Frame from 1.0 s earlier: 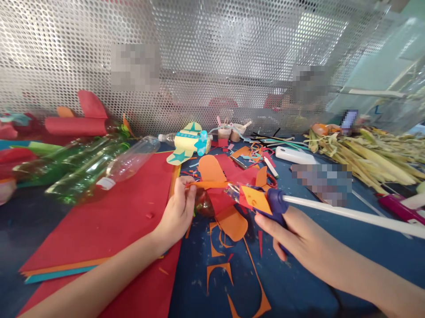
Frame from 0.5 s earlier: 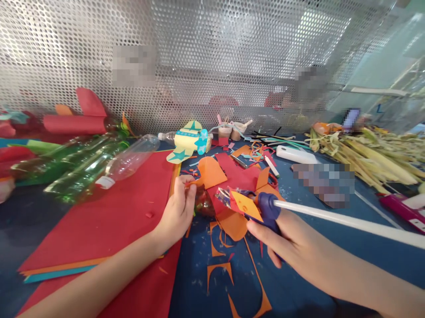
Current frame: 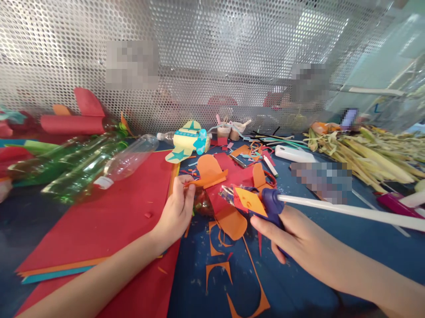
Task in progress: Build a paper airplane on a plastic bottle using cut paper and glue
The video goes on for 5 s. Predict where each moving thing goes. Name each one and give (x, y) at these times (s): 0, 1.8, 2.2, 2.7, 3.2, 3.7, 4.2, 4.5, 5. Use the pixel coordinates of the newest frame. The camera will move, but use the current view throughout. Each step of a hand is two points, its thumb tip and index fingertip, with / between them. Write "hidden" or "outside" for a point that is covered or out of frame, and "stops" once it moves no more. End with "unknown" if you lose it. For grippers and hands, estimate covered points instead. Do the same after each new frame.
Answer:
blue hot glue gun: (266, 205) (337, 208) (306, 231) stops
bottle airplane with red body and orange wings: (219, 200) (219, 200) (219, 200) (219, 200) (225, 188) (229, 190) stops
orange paper strip: (209, 181) (207, 179) (213, 195) (221, 196) (231, 167) (225, 182) stops
left hand: (191, 187)/(193, 182) (190, 183)/(193, 179) (190, 187)/(201, 179) (196, 195)/(203, 178) (208, 196)/(200, 180) (210, 202)/(203, 181) (210, 202)/(208, 185) (210, 202)/(209, 187) (210, 202)/(210, 188)
right hand: (252, 219)/(270, 241) (322, 217)/(317, 209) (307, 216)/(300, 207) (237, 204)/(239, 207) (254, 151)/(246, 153) (235, 172)/(231, 172) stops

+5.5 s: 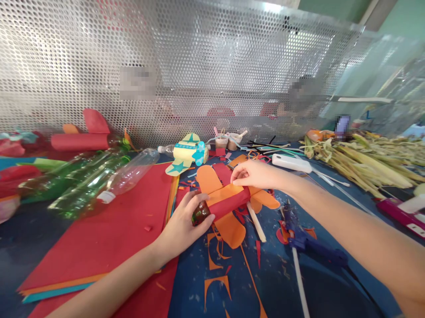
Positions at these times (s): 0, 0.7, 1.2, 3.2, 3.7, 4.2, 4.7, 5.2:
right hand: (235, 183)/(231, 186) (235, 178)/(231, 178) (249, 192)/(231, 190) (247, 197)/(238, 193) (248, 196)/(237, 187) (243, 199)/(234, 184) (244, 200)/(233, 184) (248, 204)/(234, 191)

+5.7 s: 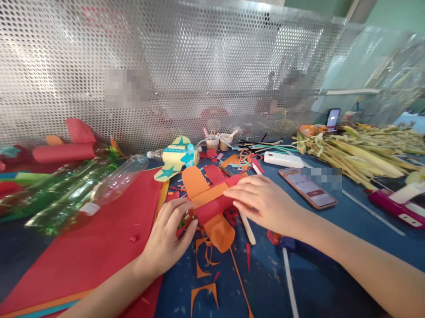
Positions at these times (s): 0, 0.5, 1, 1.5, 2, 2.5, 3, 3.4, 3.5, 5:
blue hot glue gun: (292, 244) (292, 244) (299, 235) (284, 206) (277, 193) stops
bottle airplane with red body and orange wings: (212, 203) (210, 191) (211, 190) (203, 176) (207, 186) (215, 191) (222, 195) stops
cream-white marker: (248, 228) (248, 228) (248, 228) (248, 228) (246, 219) (250, 201) (238, 225) (252, 256) (257, 264) (250, 211)
left hand: (192, 218)/(195, 207) (193, 210)/(185, 194) (196, 210)/(188, 195) (181, 197)/(173, 192) (182, 202)/(176, 198) (184, 204)/(177, 200) (200, 230)/(198, 213) (224, 271)/(244, 264) (224, 273)/(239, 272) (191, 204)/(192, 192)
right hand: (236, 199)/(226, 194) (289, 213)/(302, 212) (304, 244)/(294, 225) (290, 212)/(285, 202) (244, 219)/(254, 218) (252, 203)/(252, 213) (244, 235)/(236, 225) (250, 271)/(236, 267) (248, 286)/(238, 276) (257, 244)/(253, 227)

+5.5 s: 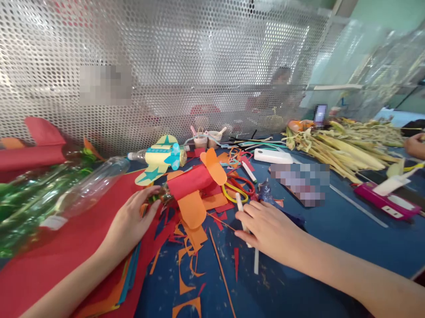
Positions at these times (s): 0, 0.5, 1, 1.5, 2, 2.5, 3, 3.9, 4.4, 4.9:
bottle airplane with red body and orange wings: (190, 182) (185, 180) (181, 181) (182, 180) (184, 183) stops
cream-white marker: (242, 215) (246, 228) (246, 228) (246, 228) (246, 228) (246, 228) (246, 228) (259, 215) (228, 244) (235, 267)
orange paper strip: (214, 201) (214, 201) (214, 201) (213, 201) (237, 180) (240, 201) (243, 226) (218, 209) stops
wide red paper strip: (212, 189) (212, 189) (212, 189) (209, 188) (224, 170) (212, 252) (229, 292) (226, 306) (228, 303) (228, 303)
left hand: (159, 200)/(160, 191) (153, 198)/(154, 194) (147, 198)/(148, 194) (149, 199)/(149, 196) (153, 201)/(153, 200) (184, 245)/(194, 229) (204, 284)/(226, 274) (199, 259)/(210, 258) (207, 270)/(209, 252) (209, 277)/(215, 280)
right hand: (237, 232)/(241, 224) (232, 219)/(224, 210) (207, 207)/(210, 199) (219, 191)/(215, 191) (245, 175)/(235, 162) (225, 302)/(218, 274) (243, 209)/(249, 213) (250, 216)/(248, 217) (213, 253)/(214, 254) (217, 277)/(222, 273)

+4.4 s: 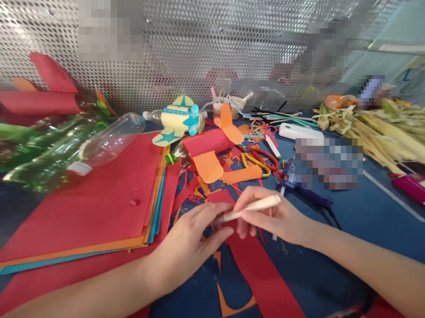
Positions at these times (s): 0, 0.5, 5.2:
cream-white marker: (252, 208) (257, 229) (269, 208)
left hand: (229, 227)/(231, 212) (232, 233)/(235, 237) unknown
right hand: (240, 213)/(240, 215) (243, 234)/(247, 232) (246, 200)/(258, 207)

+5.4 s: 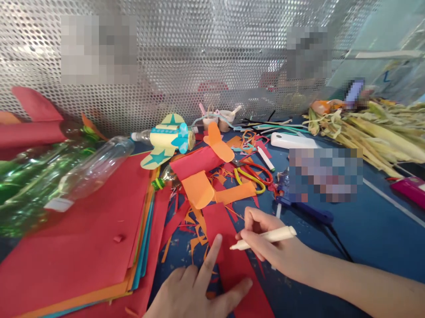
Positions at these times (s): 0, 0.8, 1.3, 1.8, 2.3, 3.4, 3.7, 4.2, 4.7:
cream-white marker: (264, 238) (262, 238) (261, 242) (259, 246) (258, 250) (264, 236) (270, 235) (271, 245) (262, 249)
right hand: (239, 232)/(253, 239) (236, 233)/(254, 242) (233, 239)/(249, 246) (230, 248)/(246, 252) (231, 255)/(246, 259) (238, 231)/(256, 241) (243, 230)/(263, 241) (246, 244)/(266, 251) (235, 252)/(253, 259)

